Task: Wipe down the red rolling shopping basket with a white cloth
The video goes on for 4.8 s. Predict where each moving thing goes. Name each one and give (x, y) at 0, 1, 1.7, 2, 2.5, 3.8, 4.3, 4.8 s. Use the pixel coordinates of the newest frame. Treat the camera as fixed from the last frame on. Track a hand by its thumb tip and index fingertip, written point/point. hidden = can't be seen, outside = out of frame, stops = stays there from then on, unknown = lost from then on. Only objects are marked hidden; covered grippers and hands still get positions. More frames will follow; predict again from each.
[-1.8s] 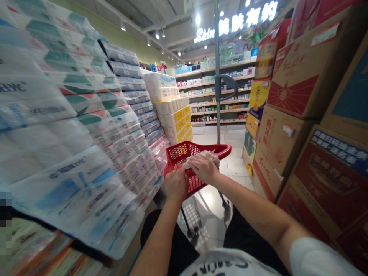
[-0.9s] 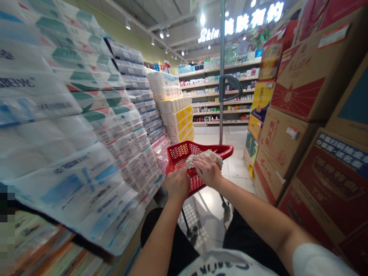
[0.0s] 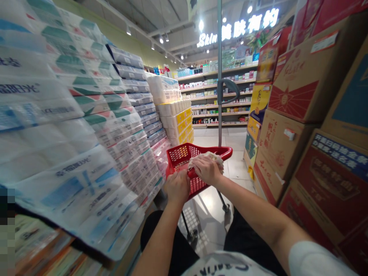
right hand: (195, 166)/(191, 164) (190, 163)/(193, 167) (192, 174)/(187, 172) (192, 173)/(186, 172) (191, 167)/(189, 168) (192, 166)/(191, 169) (190, 163)/(191, 166) (195, 170)/(189, 167)

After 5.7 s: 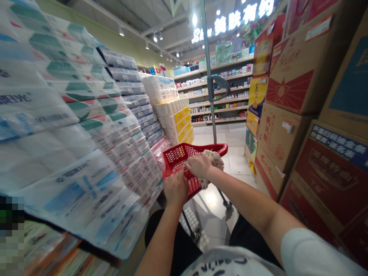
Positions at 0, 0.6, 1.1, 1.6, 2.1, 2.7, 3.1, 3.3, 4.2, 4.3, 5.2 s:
right hand: (185, 163)/(190, 165) (191, 172)/(187, 167) (186, 162)/(191, 164) (188, 165)/(190, 165) (187, 165)/(190, 167) (189, 164)/(192, 167) (190, 165)/(190, 167) (191, 167)/(191, 169) (187, 163)/(190, 167) (188, 165)/(190, 168) (189, 167)/(189, 168)

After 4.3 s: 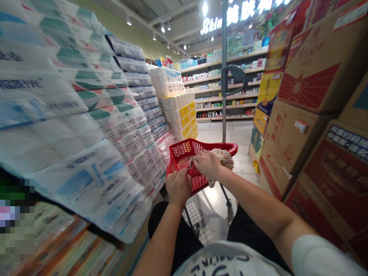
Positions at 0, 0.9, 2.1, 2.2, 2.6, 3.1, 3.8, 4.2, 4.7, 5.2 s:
white patterned cloth: (221, 158) (221, 158) (222, 157) (222, 157) (221, 156) (215, 160) (209, 163) (206, 165) (207, 168) (211, 166)
right hand: (194, 160)/(195, 163) (194, 162)/(194, 163) (196, 159)/(195, 160) (195, 158)/(196, 160) (200, 165)/(196, 159) (207, 160)/(205, 153) (209, 167)/(203, 162) (209, 174)/(201, 168) (214, 163)/(206, 163) (210, 158)/(204, 153)

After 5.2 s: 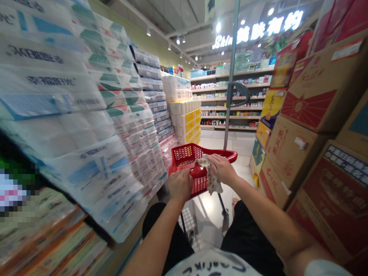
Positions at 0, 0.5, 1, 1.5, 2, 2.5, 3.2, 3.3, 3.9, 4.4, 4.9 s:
white patterned cloth: (212, 172) (210, 171) (212, 173) (212, 176) (208, 176) (208, 177) (215, 179) (216, 178) (211, 178) (204, 175) (208, 175)
left hand: (189, 175)/(190, 172) (187, 176)/(188, 173) (185, 176)/(186, 174) (188, 176)/(189, 171) (188, 171)/(188, 168) (189, 169)/(189, 164) (217, 173)/(216, 161) (216, 172)/(214, 162) (211, 172)/(213, 163) (202, 170)/(202, 162) (208, 173)/(209, 164)
right hand: (211, 163)/(206, 158) (210, 165)/(205, 161) (214, 161)/(211, 158) (215, 166)/(211, 160) (211, 167)/(209, 160) (212, 170)/(209, 163) (224, 163)/(220, 153) (225, 164)/(220, 158) (222, 171)/(218, 163) (212, 175)/(209, 166) (214, 174)/(210, 167)

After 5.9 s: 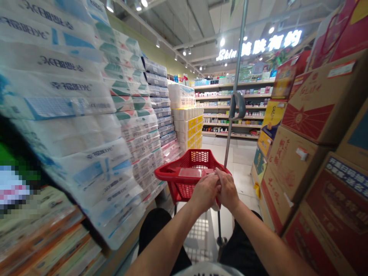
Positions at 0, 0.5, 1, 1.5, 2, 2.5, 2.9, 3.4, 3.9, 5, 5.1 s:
white patterned cloth: (212, 178) (207, 182) (212, 184) (214, 186) (212, 187) (211, 184) (215, 185) (220, 187) (224, 189) stops
left hand: (219, 185)/(223, 178) (207, 180)/(207, 173) (209, 180)/(208, 173) (209, 178)/(207, 171) (206, 177)/(207, 170) stops
right hand: (216, 184)/(217, 169) (207, 188)/(206, 173) (218, 178)/(216, 173) (223, 173)/(219, 166) (209, 182)/(206, 172) (214, 180)/(207, 169) (220, 177)/(213, 173) unknown

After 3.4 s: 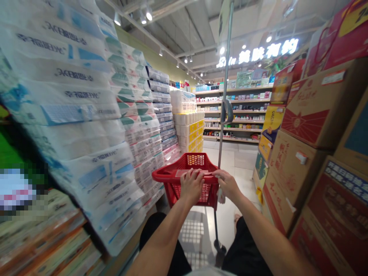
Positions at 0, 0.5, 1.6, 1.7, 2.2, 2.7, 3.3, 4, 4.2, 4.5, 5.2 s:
white patterned cloth: (220, 190) (225, 192) (225, 194) (225, 194) (210, 187) (211, 188) (213, 189) (219, 191) (220, 188) (222, 187) (219, 195)

